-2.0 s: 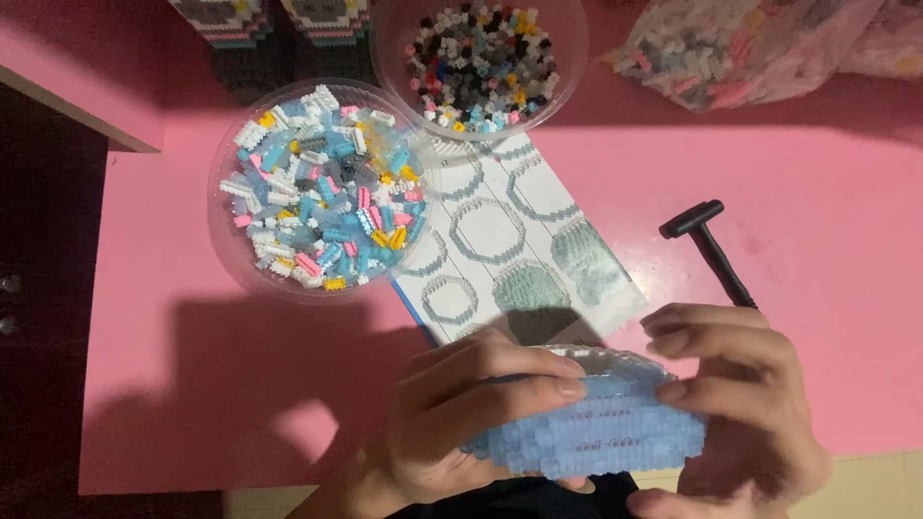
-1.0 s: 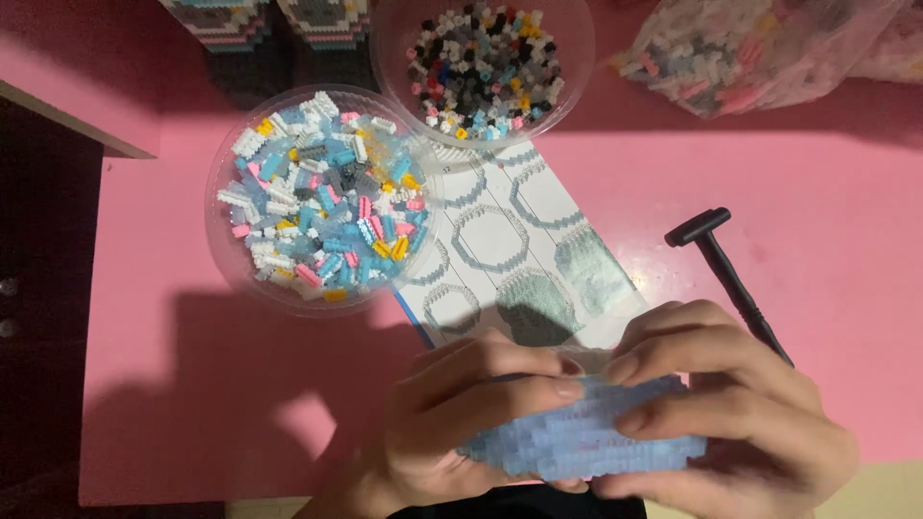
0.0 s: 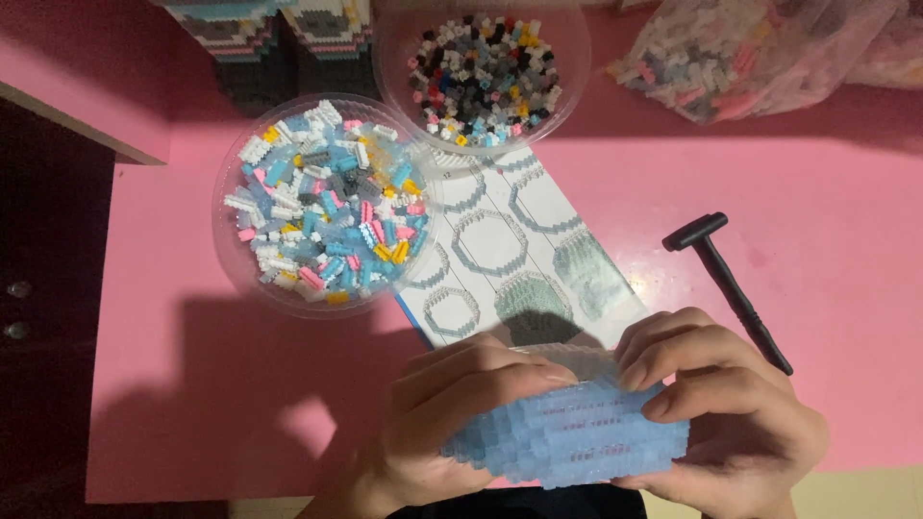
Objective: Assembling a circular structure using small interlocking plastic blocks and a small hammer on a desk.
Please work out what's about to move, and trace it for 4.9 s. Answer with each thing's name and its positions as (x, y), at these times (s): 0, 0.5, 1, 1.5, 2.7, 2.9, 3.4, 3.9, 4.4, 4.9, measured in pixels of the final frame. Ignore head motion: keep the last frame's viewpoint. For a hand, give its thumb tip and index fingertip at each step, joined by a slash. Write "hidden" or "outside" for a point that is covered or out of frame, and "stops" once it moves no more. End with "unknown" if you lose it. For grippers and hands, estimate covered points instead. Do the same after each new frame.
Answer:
blue and white block ring: (568, 415) (571, 415) (569, 425) (571, 428) (551, 396) (551, 393) (548, 398) (551, 410) (546, 420) (549, 425)
left hand: (572, 433)/(553, 377) (549, 394)/(559, 376) (512, 402)/(546, 385) (497, 394)/(542, 386) (494, 378)/(532, 365) (493, 382)/(528, 363) (494, 371)/(515, 366) (474, 392)/(517, 375) (489, 399)/(522, 388) (487, 399)/(519, 385)
right hand: (618, 475)/(653, 417) (592, 489)/(626, 397) (619, 482)/(619, 410) (624, 489)/(617, 413) (604, 455)/(621, 414) (602, 453)/(622, 408) (613, 437)/(651, 400) (629, 465)/(649, 413) (634, 495)/(641, 436) (620, 491)/(666, 393)

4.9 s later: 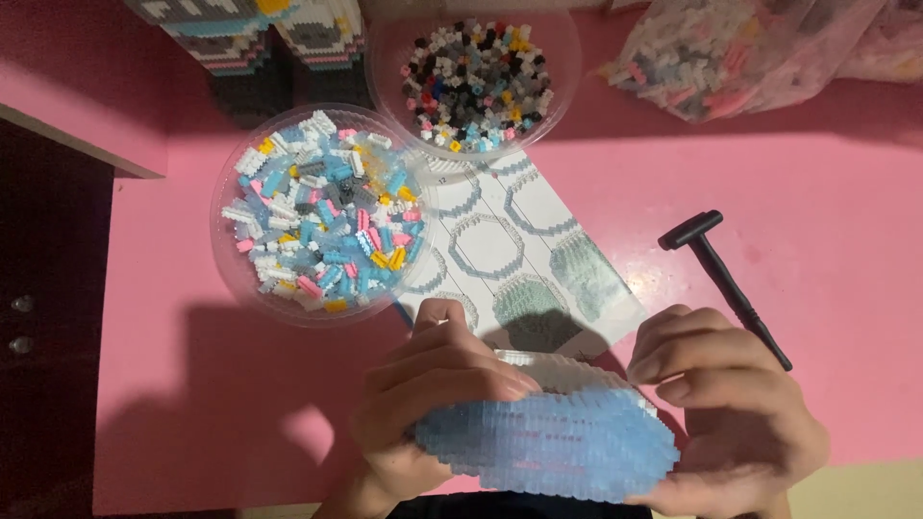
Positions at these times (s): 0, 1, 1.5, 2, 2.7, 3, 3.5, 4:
blue and white block ring: (548, 428) (560, 425) (578, 442) (557, 437) (529, 409) (505, 388) (484, 373) (486, 382)
left hand: (486, 404)/(518, 389) (564, 401)/(534, 351) (538, 397)/(536, 379) (519, 441)/(541, 410) outside/(536, 441) (529, 418)/(523, 439) (527, 440)/(527, 452) (501, 476)/(531, 463)
right hand: (621, 491)/(665, 393) (580, 482)/(575, 407) (649, 518)/(645, 433) (642, 468)/(636, 405) (609, 490)/(615, 375) (669, 503)/(585, 373) outside/(580, 418) (585, 417)/(560, 326)

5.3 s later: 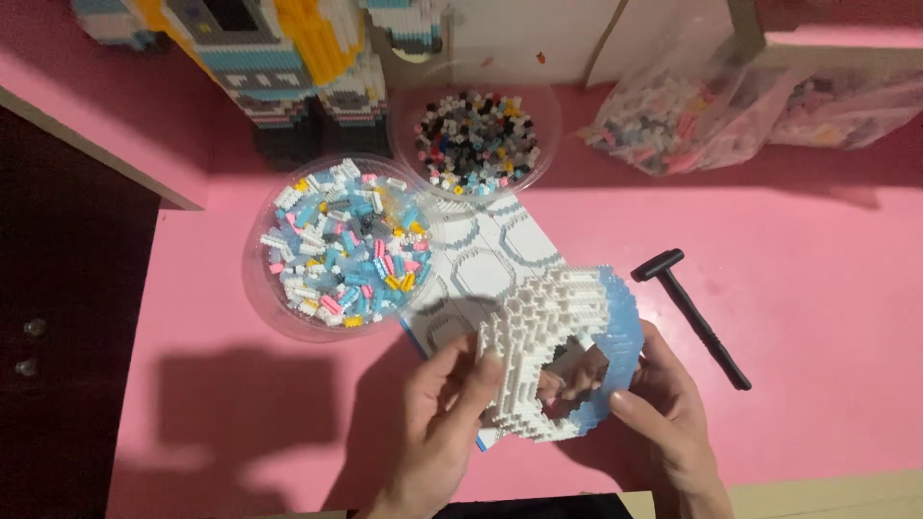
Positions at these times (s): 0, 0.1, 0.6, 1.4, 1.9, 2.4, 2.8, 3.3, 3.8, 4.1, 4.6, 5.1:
blue and white block ring: (560, 350) (555, 345) (551, 309) (576, 306) (572, 308) (573, 308) (571, 309) (583, 314) (588, 321) (579, 314) (570, 305) (599, 325)
left hand: (493, 362)/(515, 362) (493, 350)/(525, 343) (485, 312)/(515, 323) (472, 273)/(532, 270) (472, 286)/(531, 272) (476, 285)/(528, 263) (472, 287)/(527, 268) (471, 292)/(535, 287) (471, 301)/(536, 304) (475, 301)/(531, 301) (519, 303)/(548, 280) (577, 368)/(528, 268)
right hand: (613, 392)/(598, 326) (604, 383)/(595, 330) (603, 336)/(611, 261) (590, 358)/(636, 289) (576, 364)/(632, 303) (579, 369)/(635, 311) (574, 366)/(631, 311) (603, 374)/(653, 314) (608, 387)/(660, 323) (611, 377)/(657, 316) (573, 365)/(599, 321) (641, 382)/(668, 327)

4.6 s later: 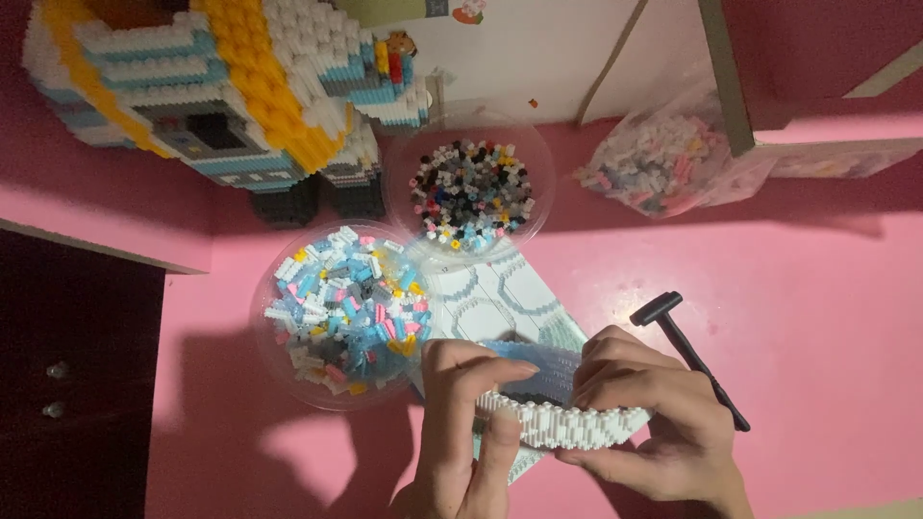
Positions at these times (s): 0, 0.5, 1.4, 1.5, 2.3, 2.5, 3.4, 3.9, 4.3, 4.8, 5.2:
blue and white block ring: (551, 399) (580, 412) (547, 387) (547, 388) (556, 403) (556, 404) (540, 399) (537, 398) (537, 398) (537, 402) (545, 399)
left hand: (501, 414)/(531, 370) (560, 456)/(512, 362) (521, 427)/(511, 385) (523, 425)/(520, 384) (519, 439)/(505, 369) (520, 447)/(502, 398) (512, 446)/(500, 414) (510, 433)/(504, 403) (514, 436)/(506, 402) (523, 450)/(528, 362) (535, 403)/(561, 354)
right hand: (556, 456)/(580, 410) (621, 466)/(645, 411) (577, 440)/(600, 367) (566, 443)/(592, 376) (594, 456)/(606, 404) (600, 450)/(611, 402) (571, 439)/(585, 401) (554, 445)/(569, 395) (551, 445)/(569, 399) (546, 441)/(559, 386) (540, 452)/(558, 402)

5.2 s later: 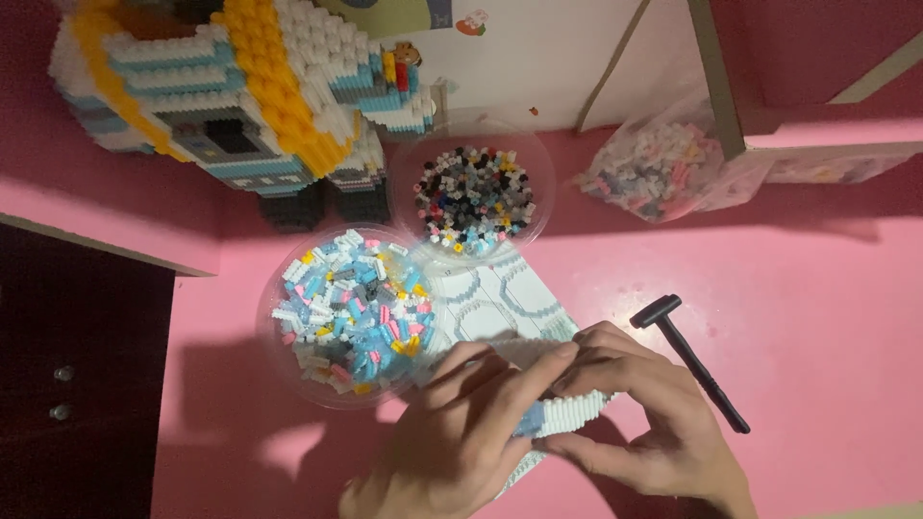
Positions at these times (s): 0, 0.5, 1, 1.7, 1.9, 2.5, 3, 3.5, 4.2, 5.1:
left hand: (536, 400)/(561, 350) (514, 418)/(518, 330) (513, 423)/(518, 352) (526, 413)/(562, 365) (546, 428)/(551, 352) (551, 425)/(528, 394) (547, 444)/(519, 413) (540, 426)/(536, 388) (542, 423)/(544, 388) (550, 433)/(539, 382)
right hand: (541, 446)/(558, 397) (564, 461)/(581, 408) (578, 441)/(597, 390) (540, 453)/(552, 402) (541, 449)/(560, 400) (566, 454)/(584, 405) (563, 451)/(573, 396) (560, 442)/(578, 395) stops

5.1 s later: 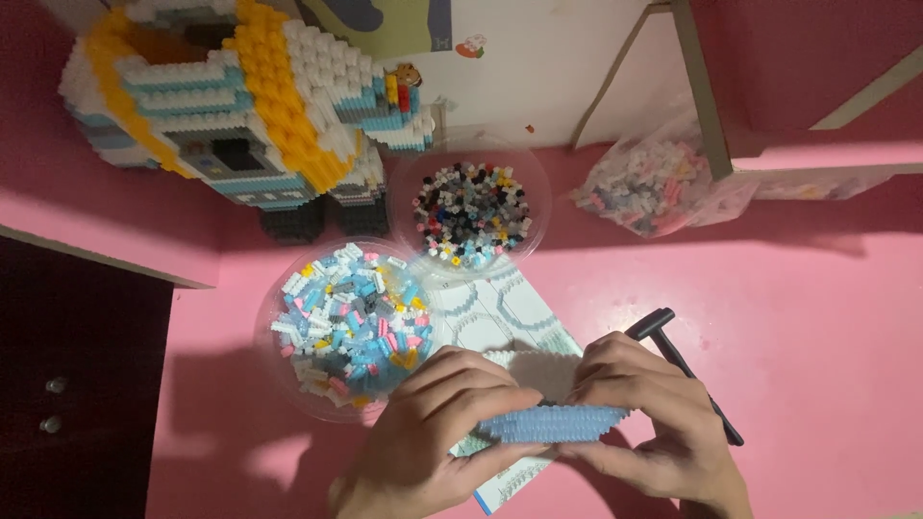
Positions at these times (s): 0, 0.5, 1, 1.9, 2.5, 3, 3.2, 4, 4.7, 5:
blue and white block ring: (545, 399) (548, 401) (545, 402) (563, 416) (542, 417) (539, 406) (535, 411) (526, 413) stops
left hand: (547, 445)/(537, 394) (524, 438)/(518, 386) (534, 442)/(525, 395) (558, 463)/(542, 408) (550, 451)/(551, 410) (559, 457)/(553, 405) (553, 451)/(548, 408) (543, 447)/(549, 399) (539, 438)/(541, 387) (539, 443)/(541, 389)
right hand: (553, 453)/(570, 407) (569, 449)/(584, 401) (553, 444)/(567, 401) (581, 468)/(595, 418) (572, 467)/(584, 403) (556, 462)/(578, 402) (561, 457)/(572, 405) (548, 431)/(562, 404) (540, 418)/(568, 396) (546, 417)/(568, 398)

